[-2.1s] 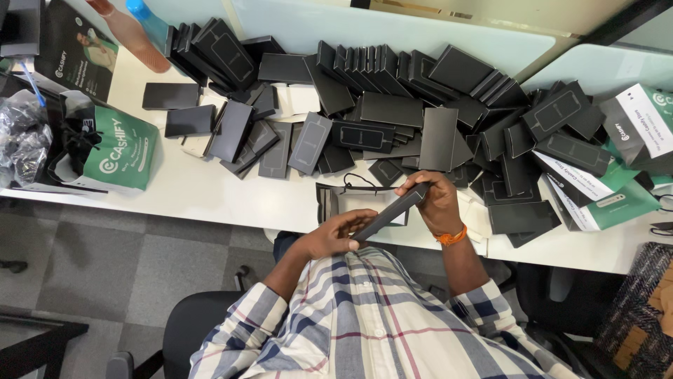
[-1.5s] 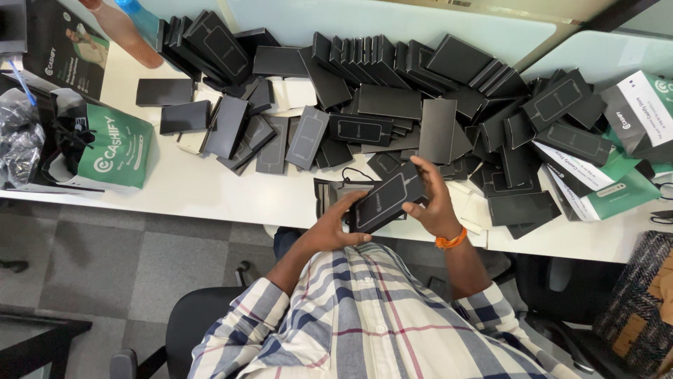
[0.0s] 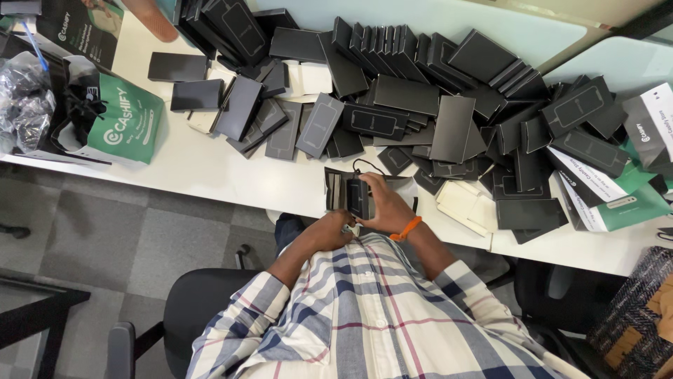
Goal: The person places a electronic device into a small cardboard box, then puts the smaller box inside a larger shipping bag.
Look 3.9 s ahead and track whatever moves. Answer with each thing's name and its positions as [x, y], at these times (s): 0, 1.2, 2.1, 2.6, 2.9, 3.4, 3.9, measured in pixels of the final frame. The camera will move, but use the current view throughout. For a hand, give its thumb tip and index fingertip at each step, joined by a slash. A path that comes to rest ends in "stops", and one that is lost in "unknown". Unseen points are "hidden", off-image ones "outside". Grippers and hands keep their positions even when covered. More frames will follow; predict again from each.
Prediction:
black phone box: [359, 198] [351, 195] [346, 193] [346, 194] [347, 194] stops
left hand: [351, 237]/[353, 225] [344, 239]/[349, 229] [333, 200]/[327, 200] [332, 202]/[327, 200] [333, 201]/[327, 198] [330, 202]/[325, 197] [317, 183]/[308, 183]
right hand: [357, 222]/[360, 175] [351, 219]/[349, 170] [343, 216]/[343, 169] [345, 216]/[342, 172] [345, 218]/[343, 170] [348, 213]/[357, 171] [360, 199]/[369, 201]

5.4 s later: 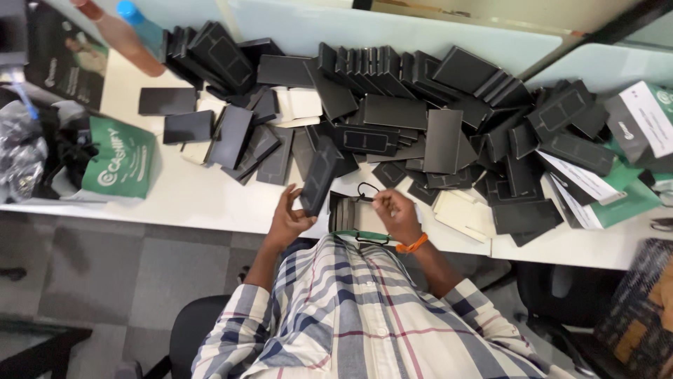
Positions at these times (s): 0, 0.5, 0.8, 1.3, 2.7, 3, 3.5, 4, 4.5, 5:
black phone box: [320, 177] [354, 199] [371, 202] [379, 195] [385, 197] [417, 194] [394, 205] [384, 209] [380, 215] [367, 219]
left hand: [312, 218]/[291, 185] [333, 247]/[332, 200] [337, 231]/[345, 211] [349, 214]/[355, 197] [350, 225]/[356, 195] [355, 231]/[351, 208] [354, 246]/[353, 234] [351, 250]/[351, 234] stops
right hand: [372, 206]/[374, 204] [388, 201]/[392, 165] [392, 191]/[398, 167] [408, 180]/[406, 178] [412, 194]/[426, 167] [441, 202]/[464, 162] [398, 218]/[424, 173] [382, 229]/[405, 181] [374, 233]/[386, 186] [355, 243]/[359, 201]

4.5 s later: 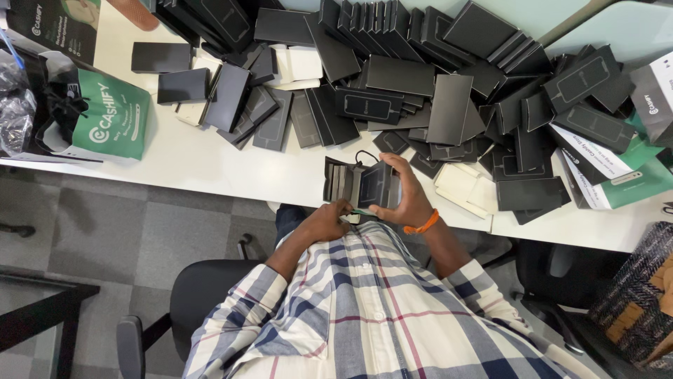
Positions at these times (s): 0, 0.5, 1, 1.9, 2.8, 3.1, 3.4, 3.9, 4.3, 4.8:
black phone box: [376, 186] [363, 192] [359, 191] [353, 183] [345, 183] [344, 183] [346, 182] [351, 184] stops
left hand: [346, 226]/[348, 210] [346, 226]/[348, 208] [347, 225]/[348, 208] [327, 189]/[320, 184] [333, 191]/[325, 186] stops
right hand: [370, 206]/[385, 156] [351, 216]/[356, 173] [351, 215]/[355, 180] [354, 206]/[364, 158] [340, 203]/[342, 159] [341, 204]/[342, 161] [340, 205]/[344, 157] [346, 206]/[350, 162] [350, 209]/[352, 165] [351, 208]/[353, 159]

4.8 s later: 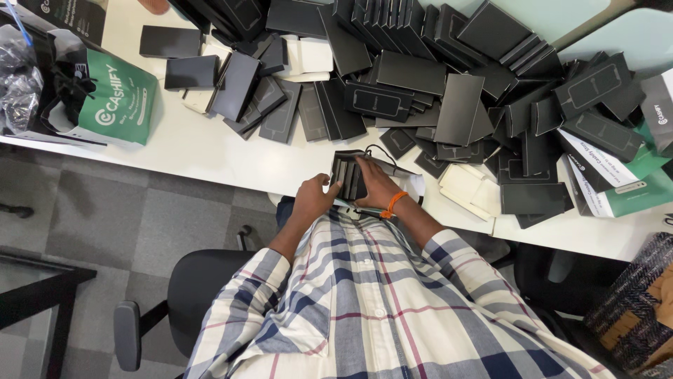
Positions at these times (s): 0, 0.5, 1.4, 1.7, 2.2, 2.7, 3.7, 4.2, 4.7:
black phone box: [280, 113] [280, 113] [280, 113] [283, 107] [320, 109] [371, 152] [435, 191] [383, 193] [394, 213]
left hand: [340, 184]/[327, 180] [323, 170]/[319, 178] [290, 142]/[266, 135] [279, 134]/[266, 137] [317, 152]/[319, 152] [338, 168]/[341, 157] [380, 192]/[356, 146] [371, 185]/[368, 157] [372, 180]/[381, 179]
right hand: [354, 205]/[358, 156] [359, 201]/[358, 158] [384, 198]/[386, 183] [370, 197]/[378, 184] [373, 190]/[378, 180] [380, 182]/[426, 145] [447, 209]/[450, 183] [377, 229]/[391, 201] [416, 216]/[423, 169]

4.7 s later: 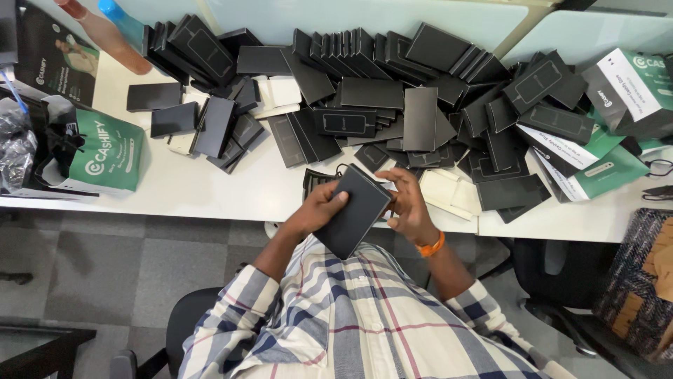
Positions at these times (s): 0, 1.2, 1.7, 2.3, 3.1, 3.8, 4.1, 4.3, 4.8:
black phone box: [352, 212] [374, 186] [359, 204] [353, 204] [347, 198] stops
left hand: [347, 191]/[356, 190] [344, 230]/[342, 219] [339, 232]/[342, 225] [337, 234]/[343, 226] [339, 233]/[343, 228] [338, 235]/[343, 228] [339, 234]/[344, 226] [338, 233]/[344, 225] [336, 231]/[343, 220]
right hand: [390, 219]/[392, 175] [376, 198]/[396, 146] [355, 231]/[361, 181] [355, 228]/[358, 186] [356, 222]/[349, 199] [340, 221]/[348, 173] [341, 221]/[348, 175] [338, 220]/[347, 175] [344, 218]/[350, 174]

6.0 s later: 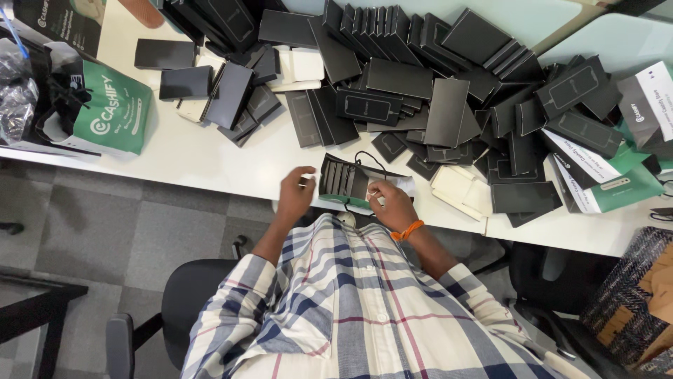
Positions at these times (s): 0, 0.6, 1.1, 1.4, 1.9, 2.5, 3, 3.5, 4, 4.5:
black phone box: [228, 96] [228, 96] [228, 96] [230, 90] [235, 92] [339, 133] [389, 154] [406, 163] [396, 172] [400, 174]
left hand: [315, 181]/[317, 174] [256, 164]/[246, 158] [243, 136]/[235, 135] [239, 126]/[229, 130] [243, 128]/[237, 131] [328, 180]/[333, 170] [354, 199]/[361, 183] [358, 197]/[356, 181] [338, 178]/[345, 170] [345, 171]/[355, 170]
right hand: [370, 197]/[370, 189] [359, 202]/[362, 194] [359, 201]/[363, 194] [358, 202]/[362, 194] [357, 199]/[362, 192] [383, 170]/[402, 150] [414, 164]/[429, 147] [421, 164]/[430, 150] [414, 183]/[422, 157] [420, 177]/[434, 156]

